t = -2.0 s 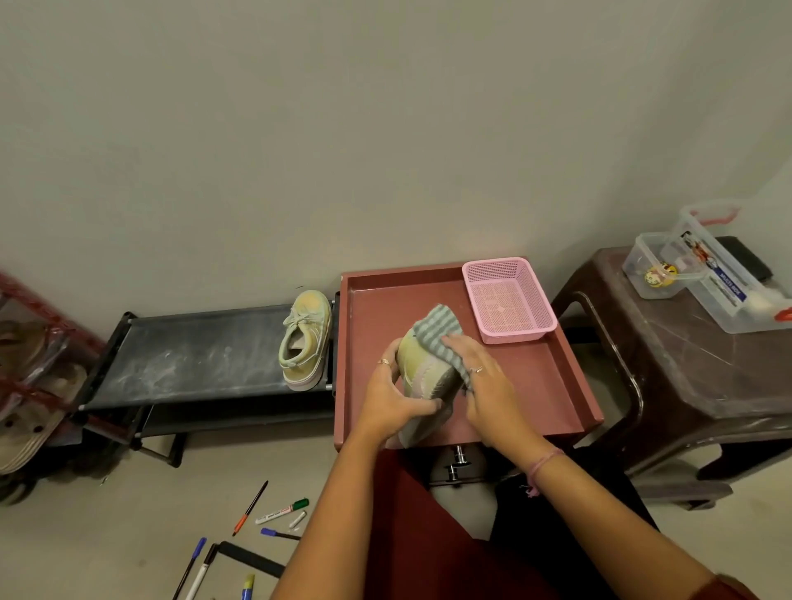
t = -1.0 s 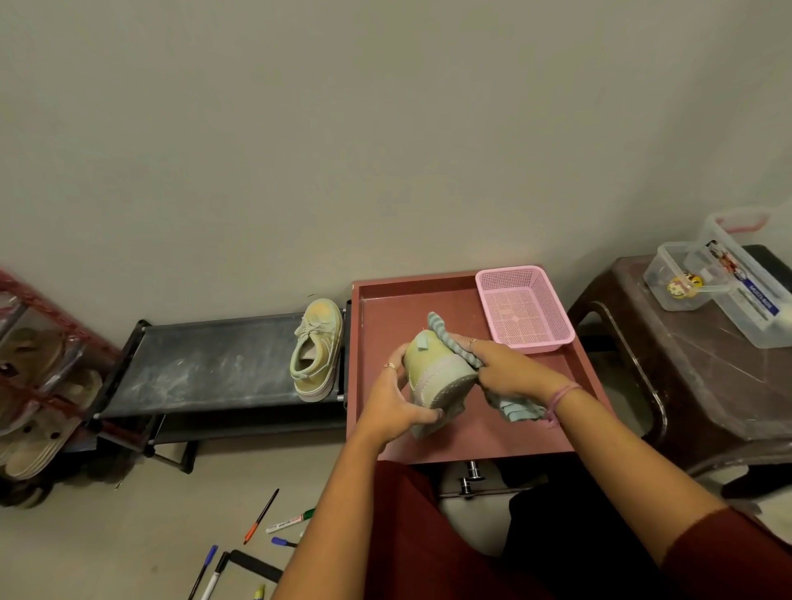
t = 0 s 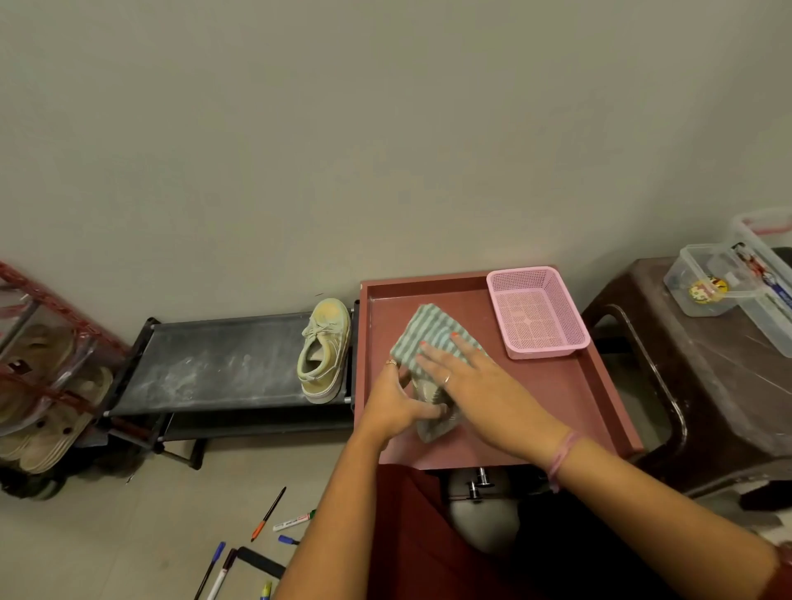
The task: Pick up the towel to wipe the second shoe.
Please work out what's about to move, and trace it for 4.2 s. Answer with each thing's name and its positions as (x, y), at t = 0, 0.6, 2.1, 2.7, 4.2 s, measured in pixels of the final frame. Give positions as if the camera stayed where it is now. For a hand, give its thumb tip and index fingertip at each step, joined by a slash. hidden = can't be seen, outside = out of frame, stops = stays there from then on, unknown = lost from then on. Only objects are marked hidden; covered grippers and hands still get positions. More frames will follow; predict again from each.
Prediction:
pale yellow-green sneaker: (433, 398) (431, 382) (440, 373) (435, 372) (438, 413)
green striped towel: (431, 340) (436, 331) (491, 401) (454, 340) (440, 347)
left hand: (442, 417)/(424, 360) (442, 410)/(420, 346) (443, 407)/(422, 339) (443, 410)/(414, 345) (442, 406)/(438, 369)
right hand: (450, 399)/(417, 346) (476, 383)/(440, 339) (480, 370)/(443, 325) (478, 380)/(441, 335) (451, 386)/(421, 380)

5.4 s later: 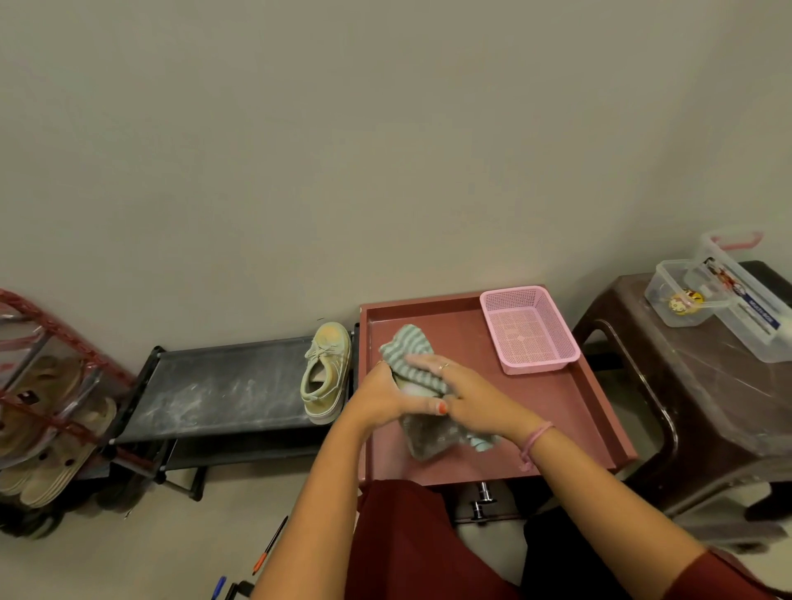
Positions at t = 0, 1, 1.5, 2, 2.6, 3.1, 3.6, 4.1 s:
pale yellow-green sneaker: (427, 418) (398, 391) (406, 388) (406, 416) (417, 377) (425, 399) (419, 372) (423, 371)
green striped towel: (418, 359) (418, 366) (460, 423) (416, 372) (447, 382) (425, 351) (441, 347) (452, 374)
left hand: (445, 413)/(431, 373) (420, 429)/(392, 368) (424, 419)/(394, 360) (424, 418)/(406, 364) (440, 410)/(403, 349) (437, 396)/(421, 349) (441, 398)/(412, 346) (441, 395)/(409, 341)
right hand: (445, 397)/(408, 355) (442, 419)/(418, 369) (465, 421)/(440, 376) (441, 421)/(402, 381) (454, 406)/(439, 354) (451, 392)/(418, 364) (448, 396)/(428, 351) (456, 394)/(440, 344)

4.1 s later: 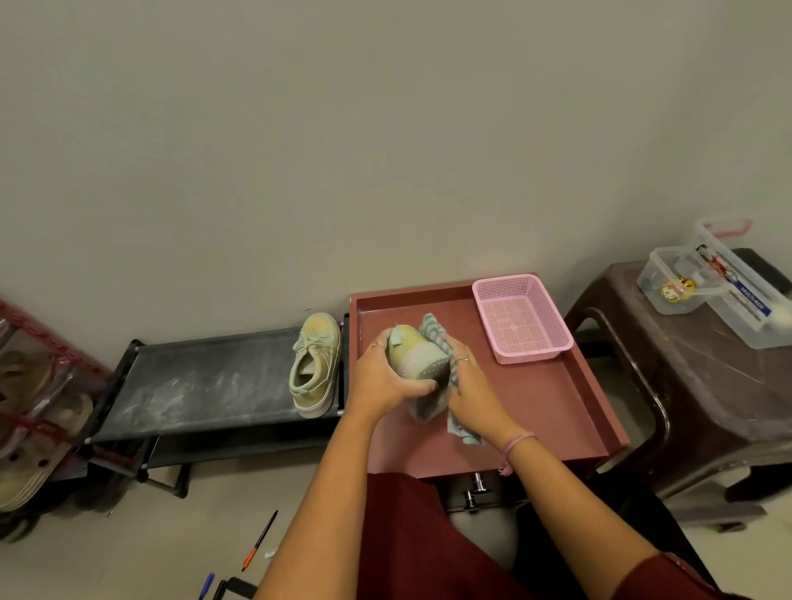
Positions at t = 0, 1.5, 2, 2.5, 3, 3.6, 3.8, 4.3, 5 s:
pale yellow-green sneaker: (418, 362) (385, 401) (371, 403) (379, 404) (394, 413) (400, 411) (404, 410) (402, 415) (402, 418)
green striped towel: (448, 365) (448, 392) (421, 397) (440, 394) (439, 395) (423, 357) (417, 383) (428, 388) (429, 382)
left hand: (437, 386)/(403, 332) (363, 447)/(354, 369) (382, 436)/(345, 376) (382, 434)/(346, 383) (389, 456)/(366, 390) (396, 453)/(381, 399) (400, 452)/(383, 402) (401, 454)/(384, 407) (401, 458)/(386, 411)
right hand: (452, 386)/(435, 334) (462, 409)/(436, 385) (418, 436)/(411, 383) (457, 427)/(435, 376) (449, 419)/(424, 385) (448, 393)/(422, 361) (446, 398)/(422, 381) (441, 393)/(424, 390) (439, 396)/(427, 394)

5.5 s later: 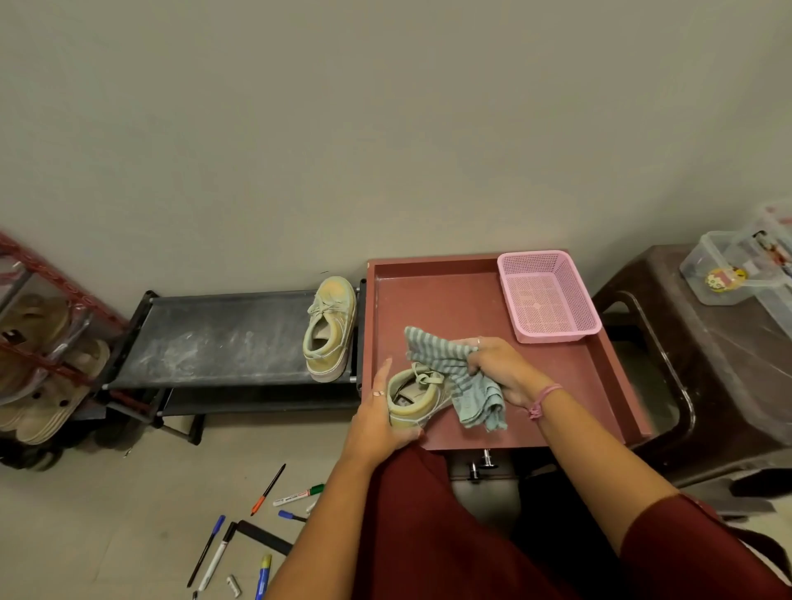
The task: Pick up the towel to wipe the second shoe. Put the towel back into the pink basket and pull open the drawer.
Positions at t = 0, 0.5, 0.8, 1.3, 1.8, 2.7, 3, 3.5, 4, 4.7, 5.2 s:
pale yellow-green sneaker: (421, 390) (415, 386) (311, 339) (272, 330) (288, 326) stops
green striped towel: (460, 375) (475, 377) (448, 370) (447, 369) (454, 382) (452, 384) (473, 392) (500, 386) (539, 408) (533, 403) (533, 418)
left hand: (426, 437)/(394, 360) (399, 425)/(383, 418) (301, 394)/(284, 397) (282, 348)/(266, 354) (299, 358)/(289, 363) (299, 378)/(285, 360) (437, 394)/(436, 366) (484, 355)/(503, 344) (496, 351)/(558, 346) (506, 359)/(502, 337) (500, 375)/(517, 332)
right hand: (478, 375)/(445, 353) (483, 385)/(473, 363) (454, 377)/(445, 355) (452, 372)/(447, 357) (459, 384)/(454, 374) (461, 388)/(443, 380) (477, 412)/(457, 371) (546, 392)/(530, 346) (554, 362)/(556, 318) (563, 392)/(561, 369) (554, 412)/(537, 394)

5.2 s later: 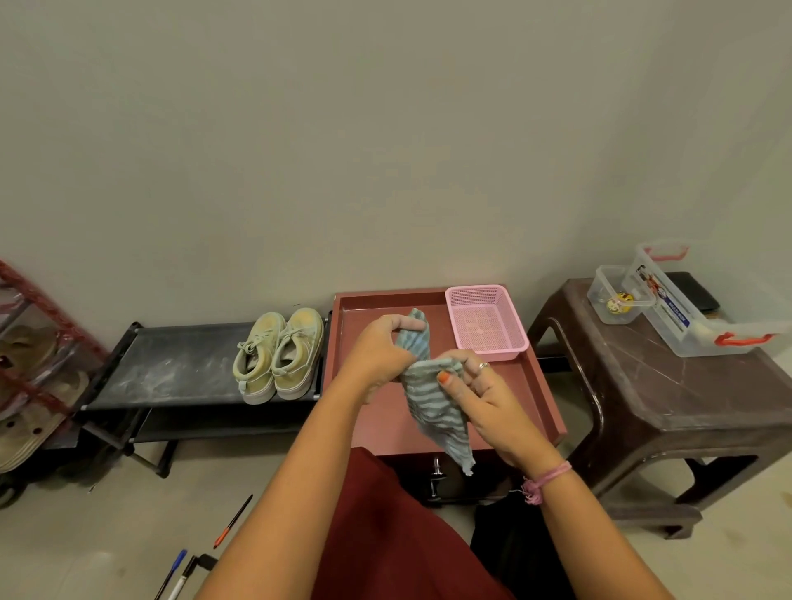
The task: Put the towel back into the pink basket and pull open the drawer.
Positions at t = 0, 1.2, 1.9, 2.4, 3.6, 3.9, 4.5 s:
green striped towel: (433, 390) (466, 364) (479, 334) (493, 327) (486, 320) stops
left hand: (413, 362)/(426, 328) (457, 339)/(456, 328) (498, 363)/(489, 356) (483, 340)/(476, 325) (498, 337)/(491, 358) (505, 340)/(500, 353) (500, 340)/(493, 354)
right hand: (441, 379)/(431, 368) (469, 339)/(463, 326) (491, 280)/(490, 276) (495, 314)/(497, 297) (488, 318)/(484, 302) (490, 333)/(482, 313) (487, 326)/(482, 315)

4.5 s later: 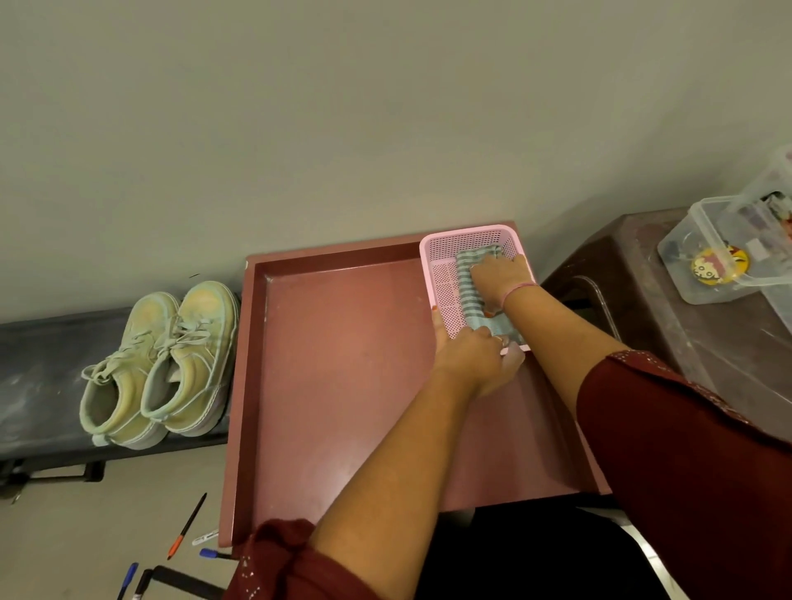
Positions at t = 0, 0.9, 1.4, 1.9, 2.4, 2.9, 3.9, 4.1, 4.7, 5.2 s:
reddish-brown drawer: (414, 528) (414, 528) (414, 528) (412, 510) (409, 526) (416, 545) (424, 577) (425, 584) (424, 595) outside
left hand: (510, 338)/(496, 350) (360, 446)/(373, 430) (340, 491)/(354, 469) (327, 509)/(343, 492) (356, 549)/(366, 530) outside/(363, 572) outside outside outside outside
right hand: (486, 295)/(478, 275) (471, 424)/(461, 401) (445, 533)/(433, 543) (443, 558)/(421, 522) (440, 559)/(413, 509) (438, 578)/(412, 528) outside outside outside outside

